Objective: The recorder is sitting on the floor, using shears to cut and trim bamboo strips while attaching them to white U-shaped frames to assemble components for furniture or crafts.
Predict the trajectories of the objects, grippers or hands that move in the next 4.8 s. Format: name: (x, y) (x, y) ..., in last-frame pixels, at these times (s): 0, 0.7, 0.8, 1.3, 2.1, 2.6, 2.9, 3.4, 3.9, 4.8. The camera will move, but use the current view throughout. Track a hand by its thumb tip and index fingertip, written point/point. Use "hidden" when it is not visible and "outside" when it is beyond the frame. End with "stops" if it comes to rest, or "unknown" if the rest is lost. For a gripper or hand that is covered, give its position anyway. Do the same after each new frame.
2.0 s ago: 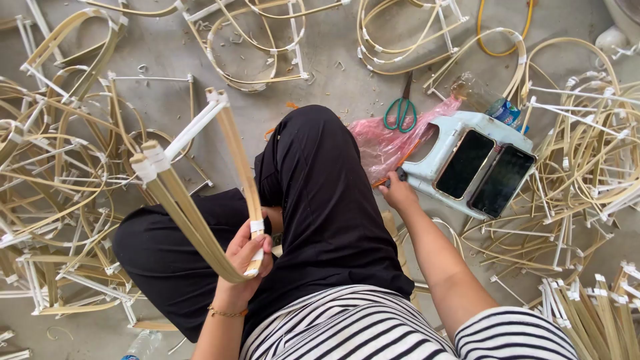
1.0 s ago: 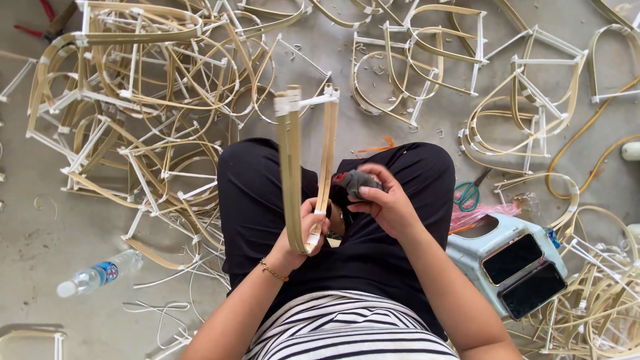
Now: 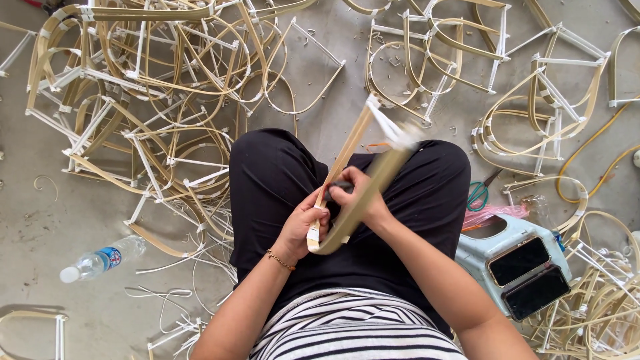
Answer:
U-shaped bamboo frame with white crossbars: (360, 175) (334, 160) (353, 172) (352, 170) (355, 149) (360, 149) (360, 141) (354, 133) (355, 138) (369, 143)
dark gray sanding pad: (338, 190) (337, 183) (341, 174) (364, 128) (372, 114) (377, 107) (380, 105) (371, 144) (379, 129) hidden
left hand: (325, 213)/(332, 188) (323, 206)/(331, 191) (325, 211)/(331, 193) (322, 212)/(333, 192) (329, 194)/(342, 167) (331, 188)/(340, 164) (331, 181)/(342, 157) (338, 178)/(345, 162) (338, 176)/(343, 169) (344, 169)/(349, 161)
right hand: (333, 189)/(339, 182) (323, 192)/(331, 172) (321, 184)/(335, 158) (355, 132)/(358, 141) (332, 157)/(337, 155) (368, 108)/(368, 117) (369, 117)/(367, 124) (357, 144)/(359, 140) (364, 131)/(368, 126) (359, 152)/(365, 144)

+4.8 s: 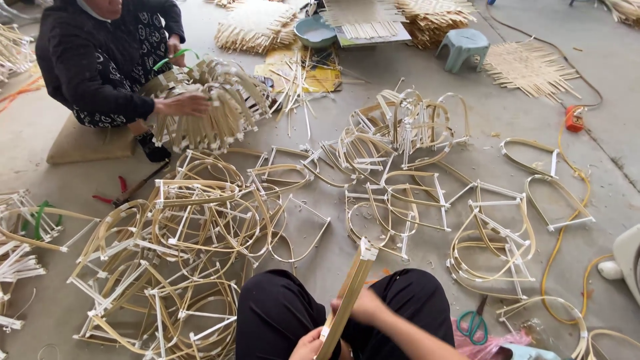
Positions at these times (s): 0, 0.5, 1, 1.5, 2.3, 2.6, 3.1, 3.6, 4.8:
U-shaped bamboo frame with white crossbars: (346, 302) (344, 295) (346, 292) (340, 292) (329, 254) (351, 315) (336, 289) (339, 297) (324, 293)
dark gray sanding pad: hidden hidden hidden hidden (339, 307) (337, 296) (343, 312) (319, 319) (322, 317)
left hand: (328, 333)/(332, 324) (325, 333)/(331, 327) (332, 328)/(337, 323) (324, 329)/(331, 325) (313, 302)/(305, 294) (307, 324)/(315, 316) (315, 334)/(326, 329) (314, 341)/(318, 332) (315, 341)/(321, 328)
right hand: (334, 305)/(338, 298) (355, 259)/(355, 255) (341, 285)/(340, 287) (339, 266)/(341, 272) (339, 296)/(335, 290) (343, 289)/(341, 291) (341, 292)/(332, 303) (311, 321)/(323, 296) (312, 322)/(312, 312)

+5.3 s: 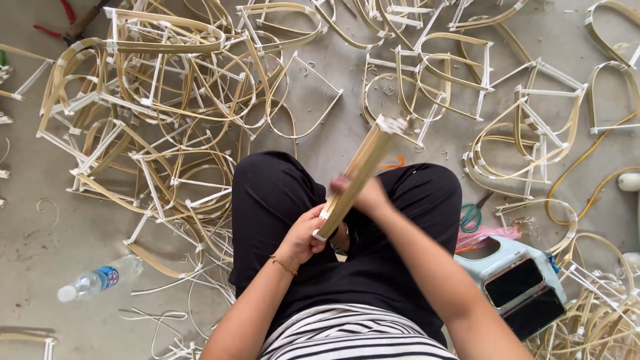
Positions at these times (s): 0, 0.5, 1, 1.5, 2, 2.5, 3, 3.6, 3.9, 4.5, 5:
U-shaped bamboo frame with white crossbars: (355, 178) (361, 179) (352, 173) (349, 177) (350, 186) (360, 154) (391, 142) (364, 163) (374, 154) (387, 163) (343, 179)
dark gray sanding pad: (339, 185) (372, 140) (357, 169) (342, 201) (410, 209) (471, 217) (472, 229) stops
left hand: (326, 221)/(337, 206) (326, 221)/(338, 211) (329, 221)/(337, 209) (326, 218)/(334, 206) (328, 225)/(339, 210) (329, 186)/(327, 168) (336, 200)/(330, 178) (338, 205)/(345, 204) (324, 198)/(334, 206) (304, 192)/(312, 181) (310, 181)/(319, 179)
right hand: (336, 180)/(343, 178) (367, 138)/(372, 144) (339, 179)/(343, 177) (329, 198)/(335, 193) (354, 162)/(353, 165) (464, 207)/(471, 206) (427, 173)/(415, 157) (385, 192)/(369, 183) (395, 188)/(384, 175) (380, 245)/(399, 211) (365, 257)/(380, 226)

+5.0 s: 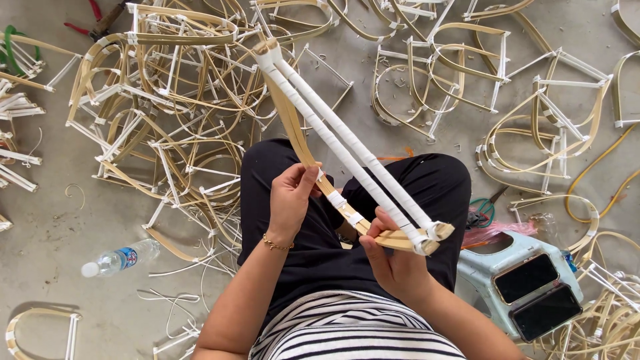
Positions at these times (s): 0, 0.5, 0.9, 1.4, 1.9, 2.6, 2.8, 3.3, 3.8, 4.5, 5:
U-shaped bamboo frame with white crossbars: (345, 165) (359, 172) (373, 151) (365, 157) (370, 168) (359, 178) (345, 180) (329, 232) (330, 231) (349, 226) (352, 223)
left hand: (313, 168)/(323, 166) (322, 178)/(331, 175) (324, 176)/(336, 178) (322, 184)/(332, 194) (314, 160)/(332, 160) (301, 138)/(311, 126) (297, 136)/(303, 117) (375, 214)/(398, 193) (394, 248)/(401, 231) (397, 256)/(399, 244) (353, 192)/(370, 177)
right hand: (366, 242)/(380, 210) (397, 225)/(404, 206) (424, 168)/(406, 159) (401, 179)/(382, 174) (403, 187)/(398, 171) (393, 215)/(394, 190) (377, 240)/(384, 210) (426, 198)/(414, 215) (413, 216)/(411, 241) (394, 255)/(400, 276) (424, 246)/(428, 242)

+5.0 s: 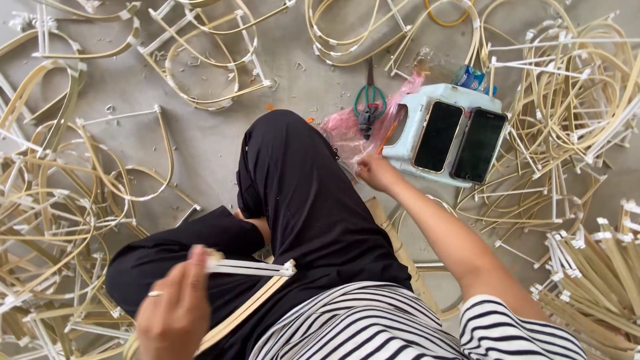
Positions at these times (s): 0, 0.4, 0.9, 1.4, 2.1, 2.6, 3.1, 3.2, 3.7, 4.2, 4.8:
U-shaped bamboo frame with white crossbars: (220, 298) (101, 301) (166, 318) (216, 339) (256, 338) (264, 336) (268, 332) (270, 329) (280, 327) (277, 335) (269, 335)
red-handled pruning shears: hidden (329, 160) (352, 144) (323, 185) (314, 223) (300, 250) (300, 250) (306, 244) (304, 253) (306, 243) (313, 247)
left hand: (201, 265)/(197, 244) (102, 275)/(104, 253) (179, 266)/(192, 241) (226, 269)/(230, 234) (233, 268)/(244, 250) (237, 273)/(242, 253) (240, 269)/(249, 246) (241, 270)/(249, 249) (247, 268)/(257, 257) (253, 266)/(265, 259) (266, 260)/(279, 254)
right hand: (356, 173)/(359, 164) (347, 173)/(348, 170) (368, 144)/(367, 135) (346, 221)/(333, 174) (327, 261)/(321, 241) (321, 276)/(309, 253) (320, 274)/(311, 252) (329, 280)/(311, 253) (333, 287)/(291, 239) (333, 275)/(294, 226) (328, 278)/(311, 245)

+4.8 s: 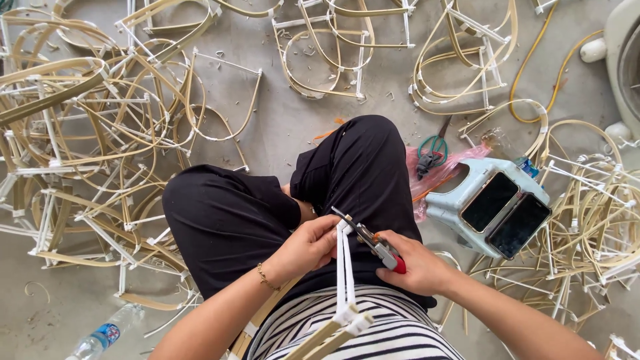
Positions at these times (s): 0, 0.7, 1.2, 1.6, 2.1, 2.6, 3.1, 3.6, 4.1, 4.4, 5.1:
U-shaped bamboo frame with white crossbars: (318, 300) (287, 271) (274, 264) (282, 305) (279, 274) (246, 293) (235, 302) (240, 296) (244, 262) (277, 299) (304, 297)
red-handled pruning shears: (372, 243) (377, 206) (333, 170) (371, 186) (380, 223) (367, 220) (367, 220) (367, 220) (385, 230) (406, 213) (381, 241)
left hand: (341, 233)/(352, 233) (333, 206)/(344, 205) (224, 265)/(252, 246) (307, 224)/(314, 228) (270, 198)/(273, 190) (288, 275)/(297, 250) (301, 304)/(296, 290) (306, 297)/(297, 288) (263, 215)/(269, 194) (275, 195)/(284, 167) (343, 225)/(355, 224)
right hand: (380, 275)/(373, 240) (388, 249)/(383, 232) (325, 215)/(314, 190) (370, 232)/(361, 187) (397, 248)/(395, 215) (313, 246)/(324, 260) (327, 287)/(342, 306) (320, 288)/(331, 302) (412, 259)/(410, 210) (407, 267)/(404, 245) (401, 282)/(380, 226)

